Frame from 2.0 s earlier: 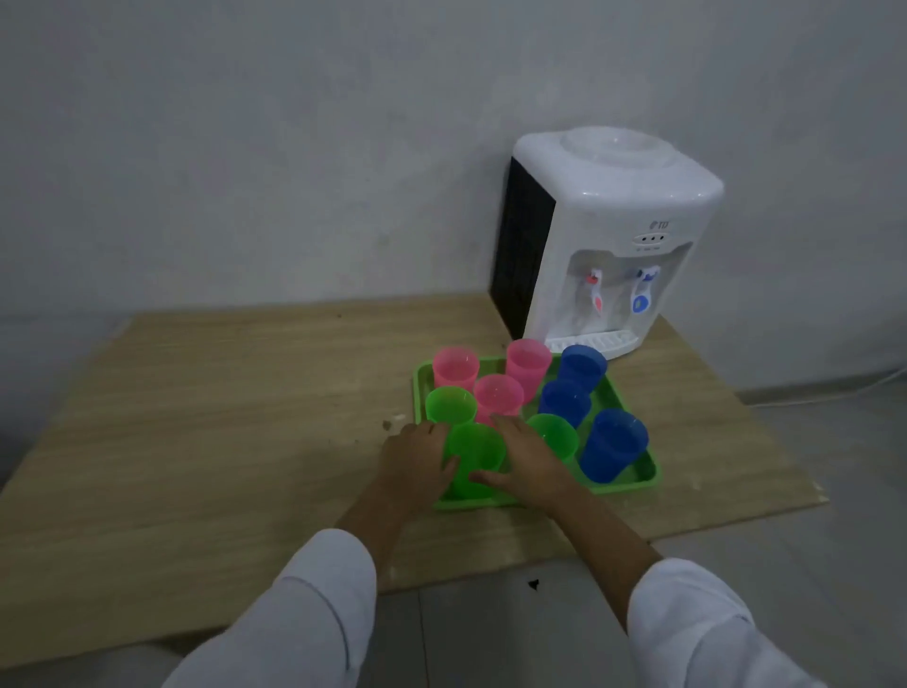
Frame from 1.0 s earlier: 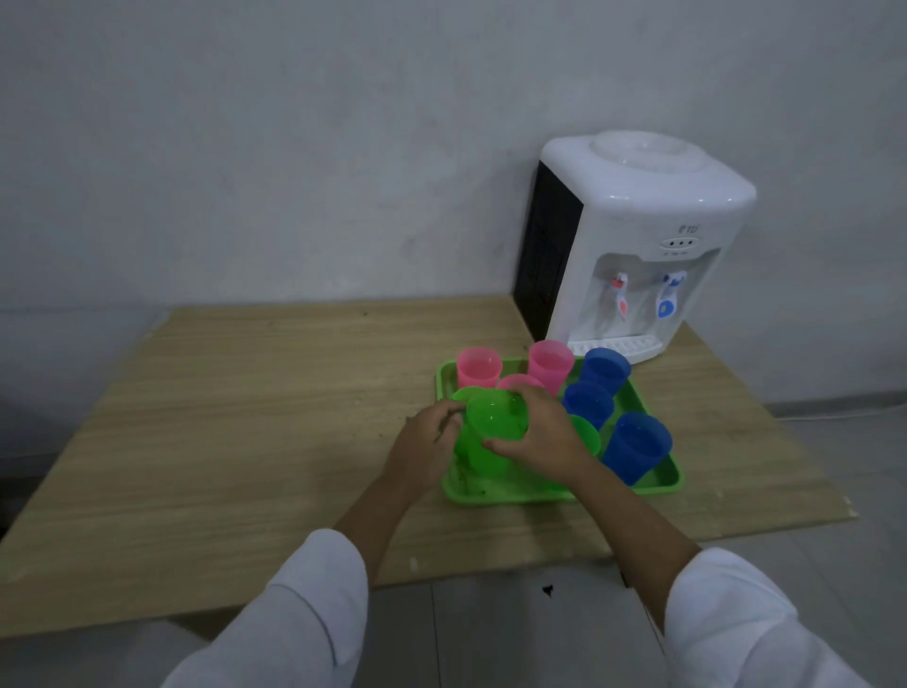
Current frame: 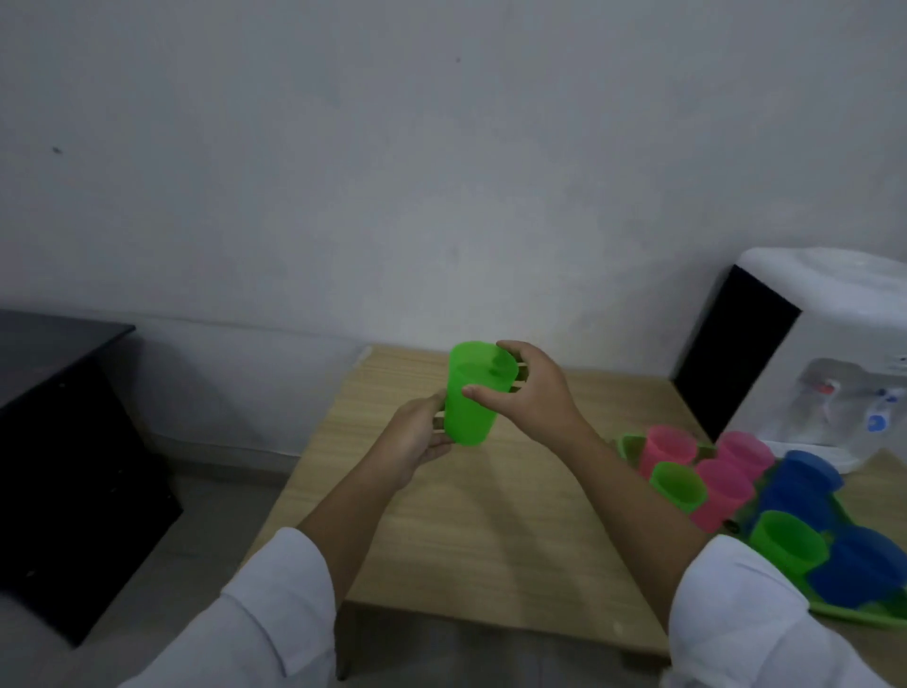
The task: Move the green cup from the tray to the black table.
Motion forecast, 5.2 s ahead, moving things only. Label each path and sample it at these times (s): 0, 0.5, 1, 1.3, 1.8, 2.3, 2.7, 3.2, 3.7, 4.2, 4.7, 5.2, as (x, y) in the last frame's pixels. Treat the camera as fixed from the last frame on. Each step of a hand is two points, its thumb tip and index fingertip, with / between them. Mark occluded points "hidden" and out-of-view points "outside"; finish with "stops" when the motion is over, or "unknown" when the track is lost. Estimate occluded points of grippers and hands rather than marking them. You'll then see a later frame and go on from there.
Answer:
green plastic cup: (478, 392) (204, 354) outside outside outside outside outside outside outside outside outside outside
left hand: (443, 391)/(458, 401) (185, 356)/(216, 368) outside outside outside outside outside outside outside outside outside outside
right hand: (463, 390)/(497, 344) (171, 342)/(224, 302) outside outside outside outside outside outside outside outside outside outside

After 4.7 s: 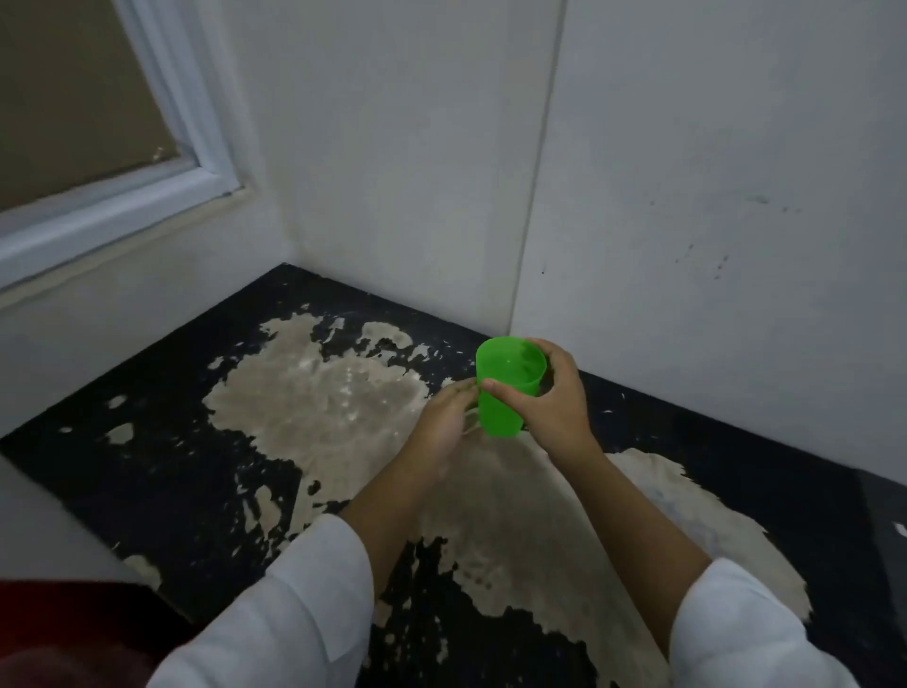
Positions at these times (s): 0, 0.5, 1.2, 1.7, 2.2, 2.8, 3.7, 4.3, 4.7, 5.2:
green plastic cup: (506, 386) (535, 361) (543, 347) (543, 347) (542, 345) (542, 345) (542, 345) (542, 345) hidden hidden
left hand: (480, 386)/(491, 380) (506, 345)/(519, 345) (511, 344)/(525, 337) (510, 350)/(524, 341) (517, 344)/(527, 341) (620, 420)/(612, 399) outside unknown
right hand: (482, 381)/(522, 341) (516, 353)/(555, 331) (524, 342)/(562, 324) (525, 342)/(564, 323) (547, 340)/(591, 321) (699, 416)/(713, 384) outside unknown

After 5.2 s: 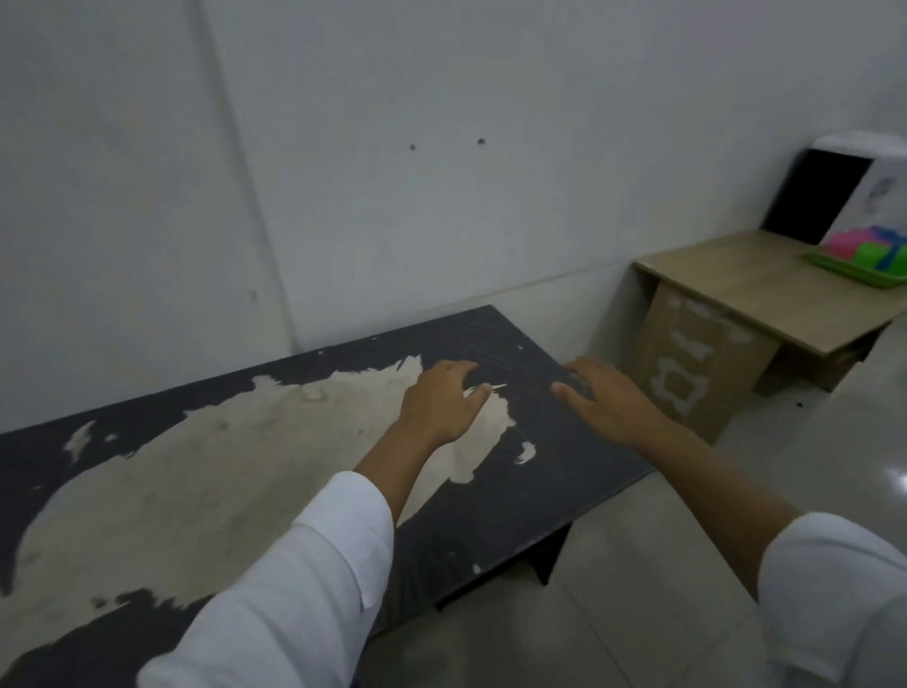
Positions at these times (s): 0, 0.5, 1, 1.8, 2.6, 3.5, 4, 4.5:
green plastic cup: hidden (867, 254) (867, 254) (867, 254) (867, 254) (868, 254) (878, 241) (879, 219)
left hand: (488, 383)/(475, 362) (646, 314)/(625, 303) (746, 270)/(724, 264) (818, 246)/(799, 244) (871, 252)/(854, 245) (884, 253)/(859, 242) (894, 238)/(865, 228) (895, 215)/(868, 203)
right hand: (552, 387)/(561, 369) (697, 310)/(696, 300) (779, 271)/(775, 268) (842, 240)/(837, 237) (881, 264)/(879, 263) (875, 275)/(874, 277) (879, 266)/(874, 254) (863, 250)/(857, 237)

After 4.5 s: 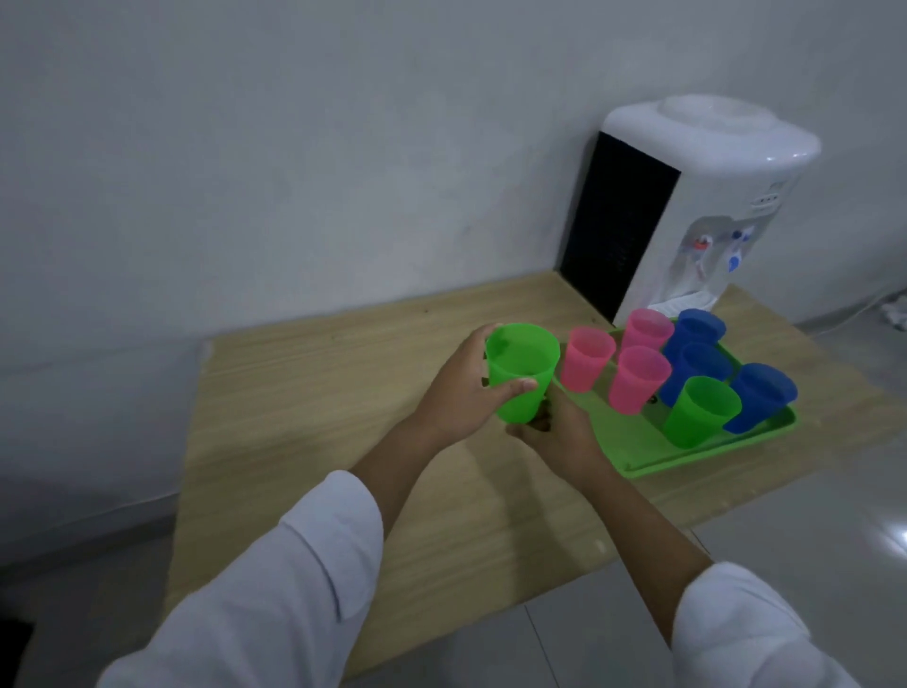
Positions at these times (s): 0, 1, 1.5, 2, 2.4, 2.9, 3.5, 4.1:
green plastic cup: (520, 372) outside outside hidden hidden hidden hidden hidden
left hand: (534, 377)/(506, 322) outside outside unknown
right hand: (505, 429)/(520, 388) outside outside unknown

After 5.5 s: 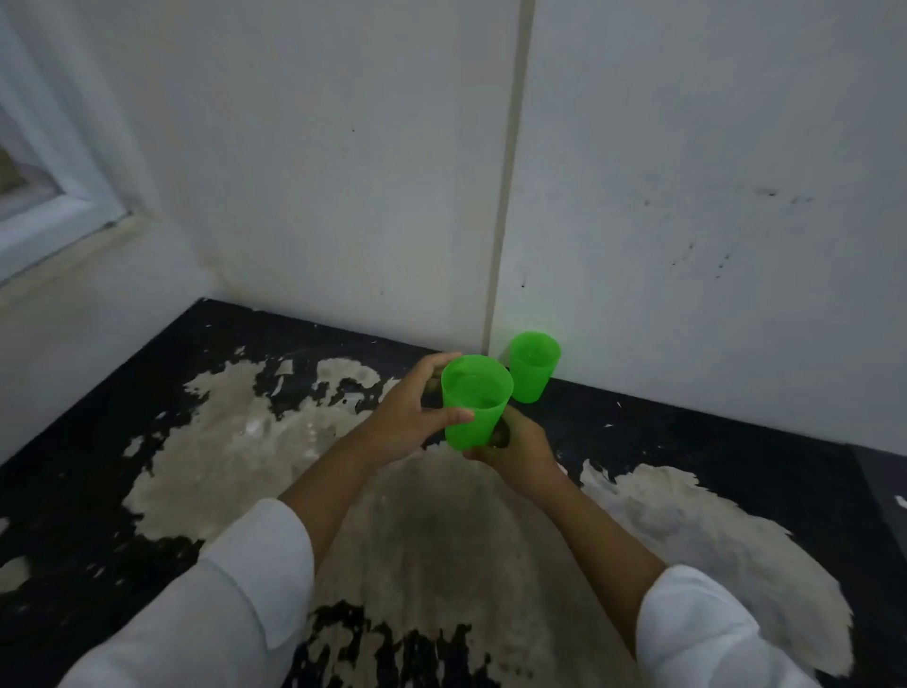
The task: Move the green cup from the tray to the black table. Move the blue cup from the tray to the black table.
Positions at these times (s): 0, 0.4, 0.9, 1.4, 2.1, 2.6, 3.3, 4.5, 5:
green plastic cup: (475, 401) (476, 384) (483, 365) (485, 357) (485, 353) (485, 353) (485, 353) (485, 353) hidden
left hand: (471, 412)/(463, 358) (470, 393)/(465, 347) (482, 374)/(471, 333) (486, 365)/(474, 327) (478, 371)/(457, 338) (547, 440)/(521, 408) outside unknown
right hand: (464, 454)/(471, 414) (467, 420)/(479, 393) (474, 402)/(483, 379) (480, 397)/(487, 369) (499, 403)/(499, 385) (597, 468)/(600, 432) outside unknown

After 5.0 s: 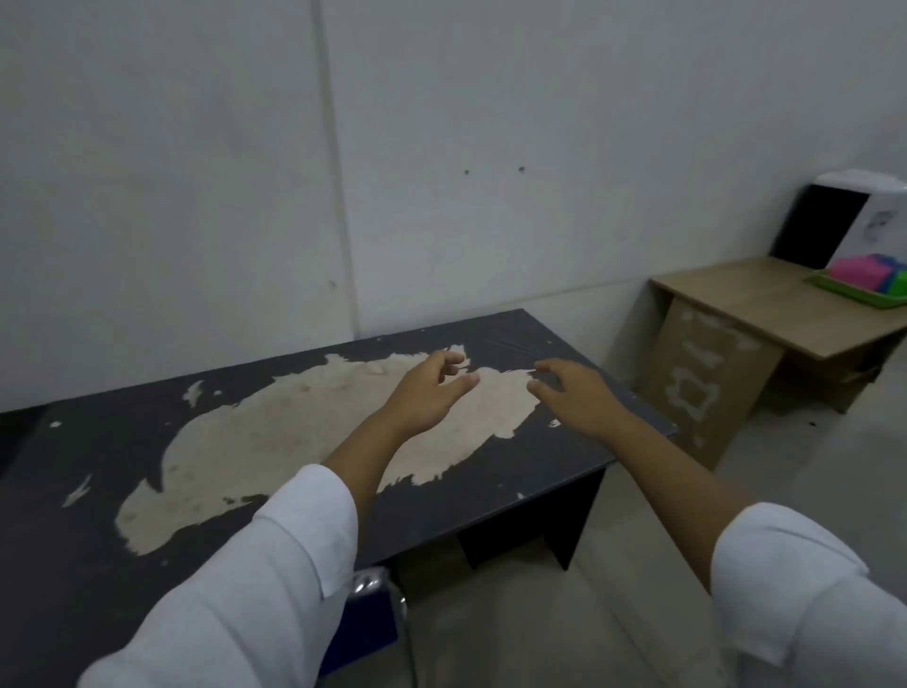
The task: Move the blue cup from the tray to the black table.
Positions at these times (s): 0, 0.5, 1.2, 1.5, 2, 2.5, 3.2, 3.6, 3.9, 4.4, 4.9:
green plastic cup: (900, 284) (900, 284) (900, 284) (900, 284) (900, 284) (900, 284) (900, 284) (898, 284) (900, 283) outside outside
left hand: (475, 370)/(463, 356) (630, 303)/(617, 296) (750, 259)/(734, 258) (768, 252)/(752, 252) (810, 250)/(796, 250) (860, 260)/(845, 261) (890, 281)/(877, 282) (895, 288)/(884, 287) (899, 287)/(889, 287) (901, 267)/(897, 271) (892, 247)/(899, 246)
right hand: (527, 382)/(533, 364) (671, 307)/(671, 297) (785, 261)/(780, 257) (799, 253)/(794, 251) (841, 241)/(835, 239) (886, 251)/(879, 250) (906, 276)/outside (902, 280)/(904, 270) (903, 279)/(906, 272) outside outside

